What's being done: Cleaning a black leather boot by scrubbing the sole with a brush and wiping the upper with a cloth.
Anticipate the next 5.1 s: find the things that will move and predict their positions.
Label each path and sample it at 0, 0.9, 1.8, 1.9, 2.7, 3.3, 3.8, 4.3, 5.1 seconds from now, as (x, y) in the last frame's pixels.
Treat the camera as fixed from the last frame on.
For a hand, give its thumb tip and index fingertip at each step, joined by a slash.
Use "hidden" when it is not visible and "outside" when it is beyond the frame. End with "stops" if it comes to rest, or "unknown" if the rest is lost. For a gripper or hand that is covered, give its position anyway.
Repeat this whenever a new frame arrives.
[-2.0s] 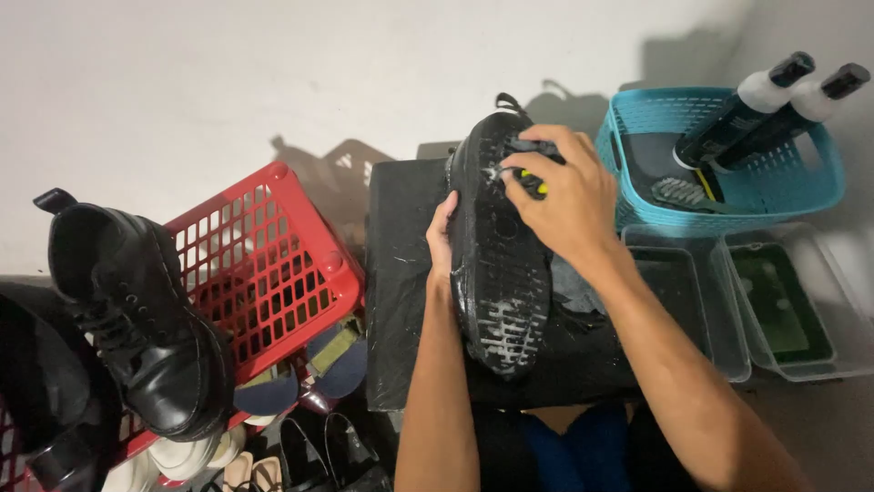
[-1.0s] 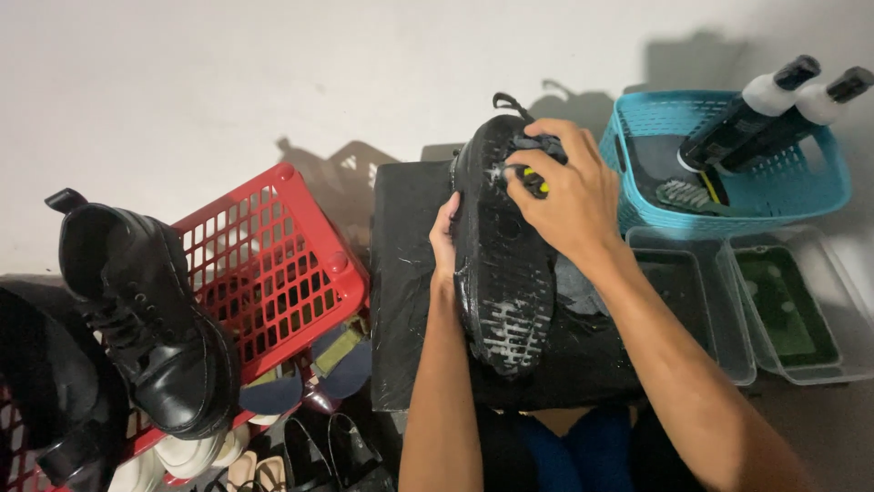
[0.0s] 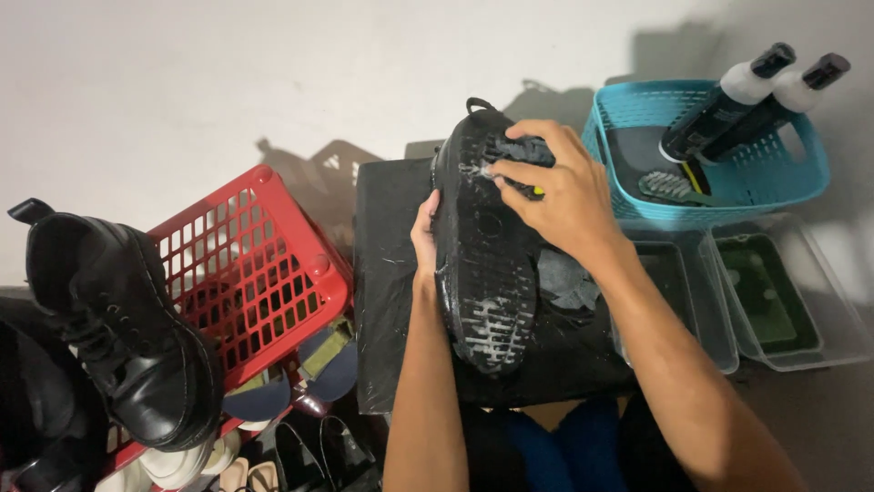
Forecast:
gray and yellow cloth: (524, 164) (529, 150) (512, 142) (504, 143) (501, 351) (504, 343) (534, 235) (517, 232) (502, 261)
right hand: (501, 175)/(494, 171) (505, 162)/(495, 152) (473, 179)/(495, 120) (470, 180)/(488, 118) (518, 376)/(488, 361) (509, 348)/(480, 337) (516, 222)/(522, 187) (512, 235)/(503, 200) (479, 286)/(470, 247)

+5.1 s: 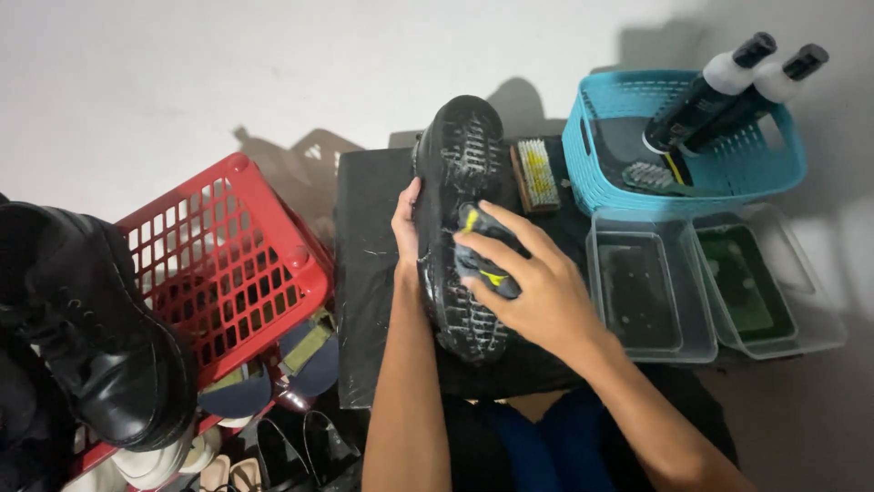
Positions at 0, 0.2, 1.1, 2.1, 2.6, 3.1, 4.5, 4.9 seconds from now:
gray and yellow cloth: (488, 253) (516, 254) (514, 211) (489, 217) (507, 197) (480, 231) (494, 265) (476, 302)
right hand: (464, 279)/(455, 239) (507, 282)/(493, 243) (516, 202)/(522, 159) (485, 242)/(481, 217) (516, 204)/(554, 185) (496, 259)/(480, 185) (478, 297)/(485, 235) (466, 337)/(480, 297)

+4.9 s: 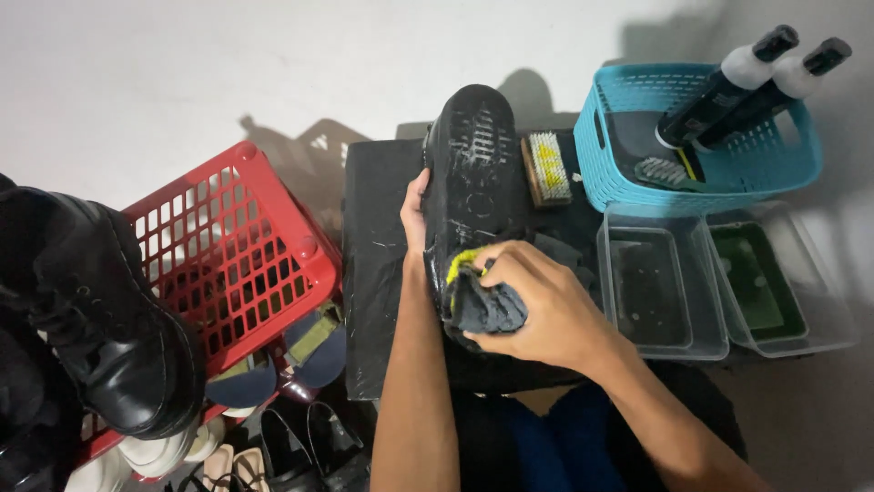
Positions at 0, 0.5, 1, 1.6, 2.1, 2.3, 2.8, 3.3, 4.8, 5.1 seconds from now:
gray and yellow cloth: (483, 294) (530, 274) (509, 297) (507, 299) (503, 300) (503, 288) (511, 296) (481, 297) (505, 269) (494, 282)
right hand: (473, 328)/(488, 288) (514, 307)/(512, 255) (528, 328)/(504, 291) (518, 333)/(510, 293) (517, 329)/(502, 297) (510, 320)/(507, 286) (523, 330)/(510, 290) (485, 325)/(483, 304) (488, 294)/(490, 242) (486, 309)/(478, 263)

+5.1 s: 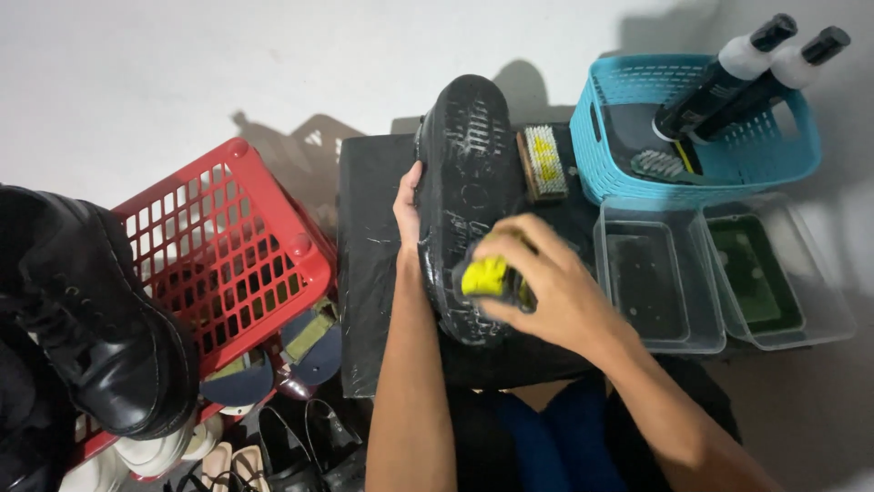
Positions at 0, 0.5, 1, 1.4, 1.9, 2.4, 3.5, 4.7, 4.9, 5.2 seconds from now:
black leather boot: (468, 212) (453, 212) (437, 211) (438, 218) (434, 215) (440, 216) (435, 203) (423, 209) stops
gray and yellow cloth: (493, 277) (509, 281) (536, 249) (530, 256) (533, 257) (536, 257) (549, 246) (436, 282) (443, 277) (478, 234)
left hand: (416, 168)/(434, 171) (409, 175)/(424, 176) (402, 166)/(433, 152) (393, 177)/(431, 157) (391, 184)/(439, 141) (383, 166)/(417, 169) (449, 181)/(417, 182) (428, 181)/(399, 190) (428, 183)/(401, 190) (439, 178)/(401, 187)
right hand: (485, 305)/(477, 258) (483, 309)/(486, 253) (502, 241)/(517, 219) (477, 232)/(516, 216) (525, 219)/(502, 224) (528, 224)/(509, 220) (515, 228)/(544, 206) (414, 294)/(422, 249) (437, 313)/(435, 242) (469, 249)/(478, 193)

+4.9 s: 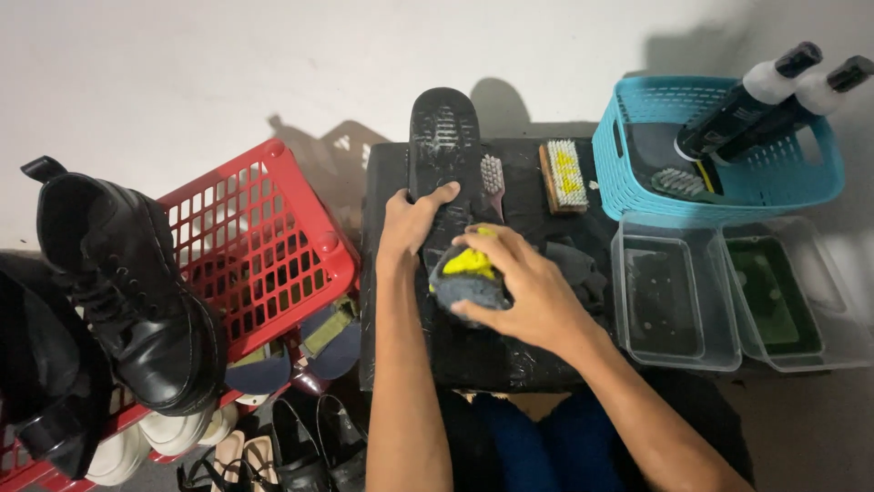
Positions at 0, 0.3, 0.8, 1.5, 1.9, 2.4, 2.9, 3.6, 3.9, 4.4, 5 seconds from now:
gray and yellow cloth: (468, 276) (505, 236) (471, 258) (472, 272) (479, 262) (477, 255) (489, 250) (488, 256) (481, 248) (484, 244) (483, 238)
right hand: (460, 311)/(463, 242) (495, 251)/(507, 197) (457, 265)/(488, 215) (480, 283)/(450, 271) (472, 294)/(459, 251) (472, 283)/(459, 243) (491, 280)/(479, 234) (498, 294)/(473, 244) (490, 273)/(465, 233) (491, 280)/(471, 227) (463, 265)/(466, 218)

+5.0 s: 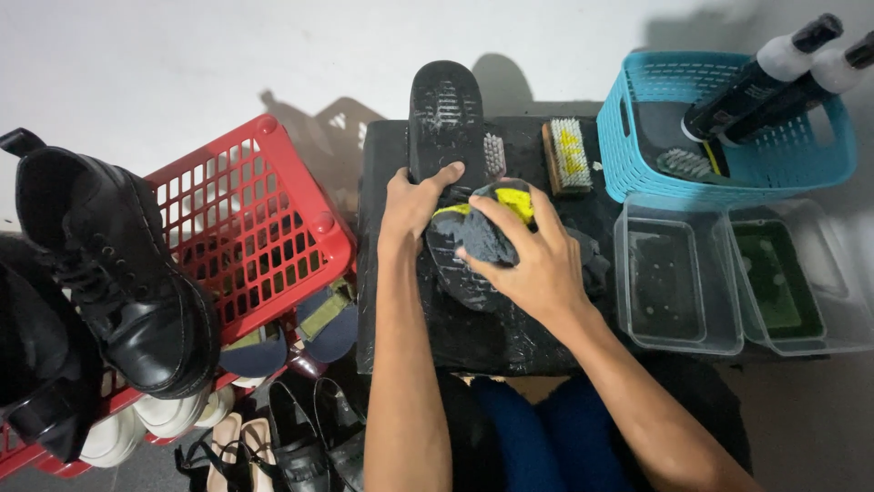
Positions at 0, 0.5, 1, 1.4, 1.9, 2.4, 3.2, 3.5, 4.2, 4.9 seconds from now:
gray and yellow cloth: (488, 223) (496, 220) (491, 233) (480, 236) (488, 229) (496, 217) (483, 227) (510, 219) (508, 222) (480, 206)
right hand: (466, 250)/(470, 202) (474, 243)/(475, 199) (478, 257)/(463, 222) (482, 251)/(461, 221) (472, 250)/(467, 216) (468, 237)/(481, 195) (459, 247)/(467, 210) (493, 226)/(498, 186) (526, 213)/(528, 176) (483, 240)/(486, 163)

